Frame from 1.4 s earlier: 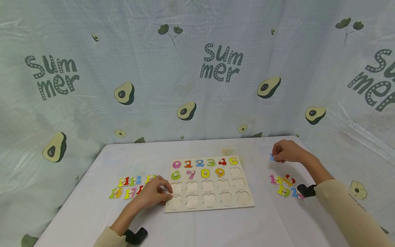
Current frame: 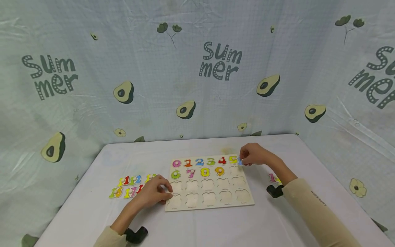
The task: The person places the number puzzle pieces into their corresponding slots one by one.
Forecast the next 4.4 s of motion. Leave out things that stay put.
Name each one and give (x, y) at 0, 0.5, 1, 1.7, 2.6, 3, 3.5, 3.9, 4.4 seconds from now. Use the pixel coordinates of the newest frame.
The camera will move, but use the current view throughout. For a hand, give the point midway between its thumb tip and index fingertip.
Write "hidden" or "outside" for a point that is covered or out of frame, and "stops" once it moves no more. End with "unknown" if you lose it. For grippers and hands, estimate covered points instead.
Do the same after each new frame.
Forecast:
blue and pink number 10 puzzle piece: (243, 162) (238, 169) stops
left hand: (170, 194) (169, 195) (169, 194) (169, 194) (169, 194) (169, 194) (166, 189) (155, 178) (128, 169)
right hand: (239, 161) (235, 168) (233, 170) (232, 170) (237, 173) (240, 179) (242, 183) stops

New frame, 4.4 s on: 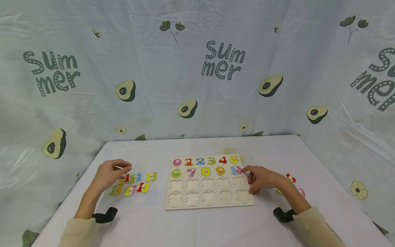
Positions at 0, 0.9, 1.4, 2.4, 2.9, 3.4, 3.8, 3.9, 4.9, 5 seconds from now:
yellow and red number 11 puzzle piece: (125, 178) (125, 179) (125, 178) (129, 172) (137, 169) (144, 169) (151, 170) (153, 170) (174, 176) (176, 176)
left hand: (129, 167) (121, 179) (122, 179) (126, 173) (133, 170) (142, 170) (148, 171) (150, 171) (171, 177) (172, 178)

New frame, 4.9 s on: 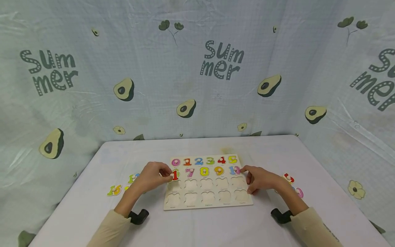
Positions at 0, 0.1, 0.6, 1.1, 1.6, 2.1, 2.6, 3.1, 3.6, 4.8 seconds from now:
yellow and red number 11 puzzle piece: (173, 176) (174, 176) (176, 182) (176, 183) stops
left hand: (169, 177) (171, 178) (173, 182) (174, 184) (174, 184) (173, 185) (173, 185) (173, 186) (170, 183) (136, 178)

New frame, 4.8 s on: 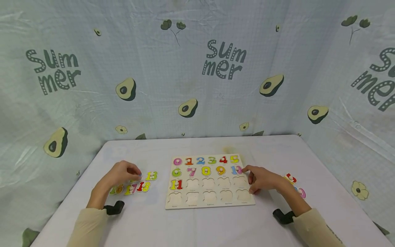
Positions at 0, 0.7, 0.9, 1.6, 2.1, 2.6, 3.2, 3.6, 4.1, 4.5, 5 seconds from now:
green and blue number 12 puzzle piece: hidden (137, 176) (138, 176) (137, 176) (139, 175) (144, 172) (154, 170) (161, 170) (169, 170) (181, 172) (194, 177)
left hand: (139, 177) (136, 176) (136, 177) (135, 176) (136, 175) (142, 172) (151, 170) (158, 170) (167, 171) (178, 173) (191, 178)

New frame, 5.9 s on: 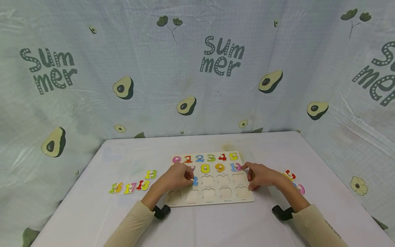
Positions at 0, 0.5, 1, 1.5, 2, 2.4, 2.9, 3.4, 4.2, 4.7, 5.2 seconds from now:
yellow and green number 13 puzzle piece: (151, 174) (151, 174) (151, 174) (151, 174) (151, 174) (151, 174) (151, 175) (151, 175) (153, 172) (161, 169) (171, 169)
left hand: (190, 181) (191, 182) (190, 179) (170, 166) (152, 164) (148, 170) (149, 172) (149, 175) (151, 172) (158, 169) (168, 170)

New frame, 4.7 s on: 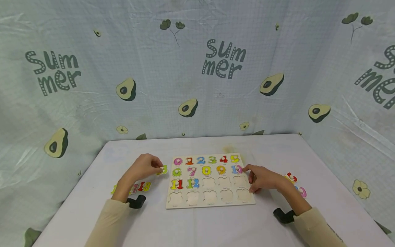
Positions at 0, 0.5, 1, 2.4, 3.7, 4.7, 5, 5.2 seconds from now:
yellow and green number 13 puzzle piece: (162, 169) (173, 170) (185, 174) (210, 182) stops
left hand: (160, 170) (170, 171) (181, 175) (208, 182) (194, 168) (172, 182) stops
right hand: (243, 181) (243, 181) (243, 182) (242, 181) (242, 181) (243, 181) (244, 180) (251, 174)

